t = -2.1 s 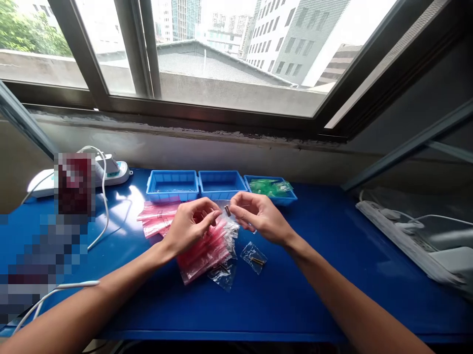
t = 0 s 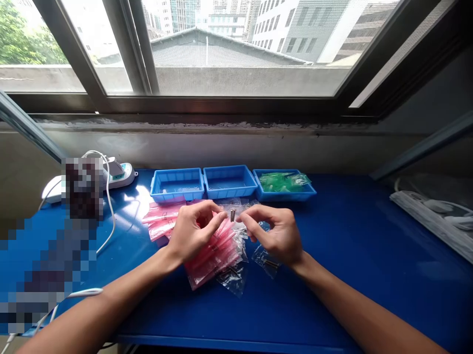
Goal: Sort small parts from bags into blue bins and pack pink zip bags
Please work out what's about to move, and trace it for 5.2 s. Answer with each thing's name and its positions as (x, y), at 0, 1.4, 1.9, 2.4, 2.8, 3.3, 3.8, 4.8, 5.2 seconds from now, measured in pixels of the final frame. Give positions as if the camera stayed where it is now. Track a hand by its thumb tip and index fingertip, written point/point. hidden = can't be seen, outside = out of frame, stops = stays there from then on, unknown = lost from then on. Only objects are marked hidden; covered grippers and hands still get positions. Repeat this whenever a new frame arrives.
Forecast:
small clear bag of metal pins: (233, 214) (231, 212) (243, 178) (237, 187) stops
small clear bag of metal pins: (259, 211) (259, 211) (259, 211) (259, 211) (259, 211) (259, 211) (255, 208) (231, 218) (230, 214)
left hand: (229, 213)/(224, 223) (224, 212)/(225, 216) (217, 201)/(220, 212) (220, 205)/(223, 218) (221, 207)/(224, 219) (222, 208)/(225, 221) (224, 209)/(227, 220) (229, 215)/(227, 221) (227, 214)/(228, 217)
right hand: (240, 215)/(237, 227) (239, 216)/(231, 216) (246, 184)/(242, 188) (247, 195)/(241, 189) (260, 199)/(265, 205) (268, 219)/(267, 213) (260, 206)/(261, 217) (233, 218)/(235, 224) (237, 215)/(229, 212)

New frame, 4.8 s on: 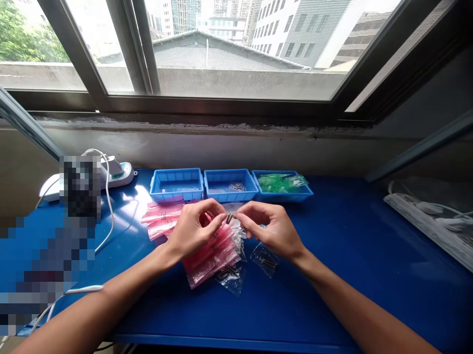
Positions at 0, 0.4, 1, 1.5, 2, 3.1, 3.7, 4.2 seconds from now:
small clear bag of metal pins: (230, 217) (230, 213) (231, 205) (230, 218) (228, 217) (230, 212) (239, 187) (237, 187)
left hand: (228, 215)/(226, 221) (227, 214)/(227, 217) (220, 212)/(226, 205) (229, 213)/(223, 221) (229, 213)/(222, 223) (222, 211)/(225, 214) (220, 207)/(221, 225) (223, 210)/(222, 228)
right hand: (232, 218)/(234, 223) (236, 214)/(228, 211) (241, 217)/(232, 202) (236, 216)/(232, 224) (234, 216)/(230, 222) (240, 216)/(231, 214) (248, 186)/(241, 191) (262, 225)/(267, 219)

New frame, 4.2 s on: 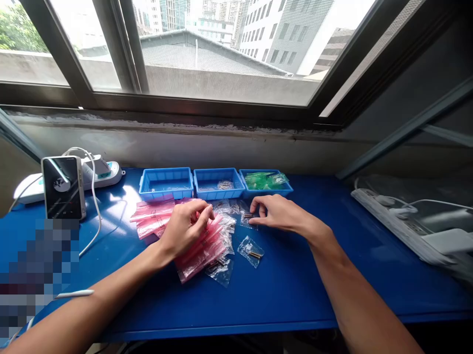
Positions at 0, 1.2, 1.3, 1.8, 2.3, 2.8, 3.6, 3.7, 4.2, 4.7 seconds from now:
small clear bag of metal pins: (248, 219) (233, 205) (226, 204) (217, 208) (220, 205) (221, 205) (221, 210) (220, 209) (221, 204) (220, 217)
left hand: (212, 207)/(211, 224) (217, 211)/(218, 215) (219, 211)/(219, 213) (215, 208)/(214, 213) (211, 209)/(218, 206) (208, 208)/(217, 204) (218, 207)/(213, 218) (216, 207)/(213, 217) (209, 208)/(215, 201) (212, 205)/(209, 219)
right hand: (249, 221)/(253, 215) (237, 206)/(238, 207) (229, 209)/(232, 208) (221, 214)/(222, 216) (228, 210)/(220, 204) (231, 212)/(221, 204) (225, 207)/(222, 219) (225, 207)/(222, 215) (230, 212)/(220, 201) (222, 215)/(222, 226)

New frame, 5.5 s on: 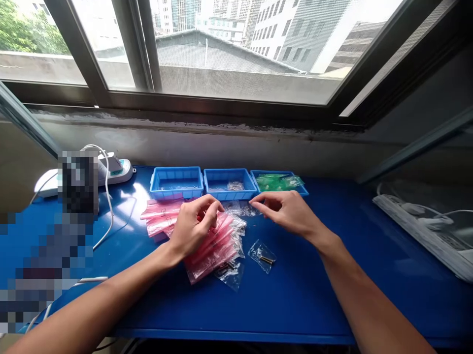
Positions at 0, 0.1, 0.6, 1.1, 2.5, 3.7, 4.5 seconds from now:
small clear bag of metal pins: (248, 210) (248, 210) (248, 210) (247, 214) (235, 215) (232, 204) (232, 207)
left hand: (221, 203)/(224, 215) (221, 203)/(224, 216) (223, 204)/(225, 218) (224, 206)/(226, 218) (232, 213)/(229, 216) (221, 209)/(230, 198) (226, 204)/(221, 224)
right hand: (251, 204)/(250, 208) (252, 211)/(250, 209) (254, 215)/(253, 211) (258, 219)/(257, 223) (240, 221)/(243, 223) (241, 213)/(235, 202) (239, 203)/(241, 218)

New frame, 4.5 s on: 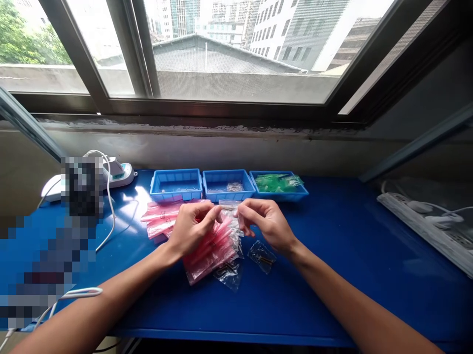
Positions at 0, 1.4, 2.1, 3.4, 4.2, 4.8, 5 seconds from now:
small clear bag of metal pins: (229, 208) (234, 188) stops
small clear bag of metal pins: (262, 257) (262, 257) (262, 257) (261, 256) (229, 208) (223, 215) (223, 215)
right hand: (235, 204)/(238, 220) (237, 198)/(234, 202) (238, 199)/(234, 205) (257, 260)/(259, 249) (233, 213)/(234, 208) (226, 216)/(226, 219) (227, 213)/(226, 219)

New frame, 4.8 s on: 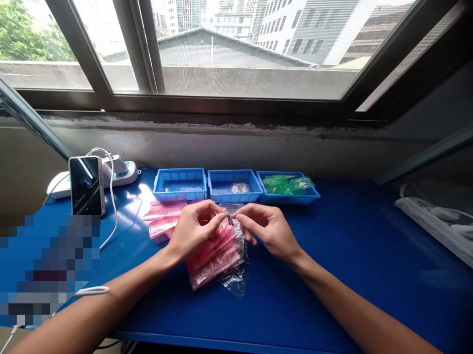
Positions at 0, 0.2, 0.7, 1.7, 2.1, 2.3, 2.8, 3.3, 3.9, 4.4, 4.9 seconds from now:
small clear bag of metal pins: (230, 218) (230, 218) (231, 208) (232, 222) (230, 220) (235, 215) (231, 210) (245, 188) (238, 188) stops
left hand: (233, 214)/(225, 222) (230, 215)/(224, 221) (222, 217)/(230, 206) (233, 218)/(227, 227) (229, 216)/(226, 224) (223, 217)/(229, 211) (219, 215)/(226, 212) (217, 205)/(222, 207) (220, 211)/(226, 217) (221, 213)/(226, 217) (231, 222)/(230, 226)
right hand: (232, 220)/(232, 222) (233, 217)/(232, 222) (241, 218)/(233, 207) (239, 214)/(240, 230) (238, 216)/(233, 218) (240, 218)/(234, 209) (241, 218)/(233, 211) (247, 194)/(242, 201) (242, 217)/(235, 210) (247, 204)/(247, 209) (240, 210)/(239, 216)

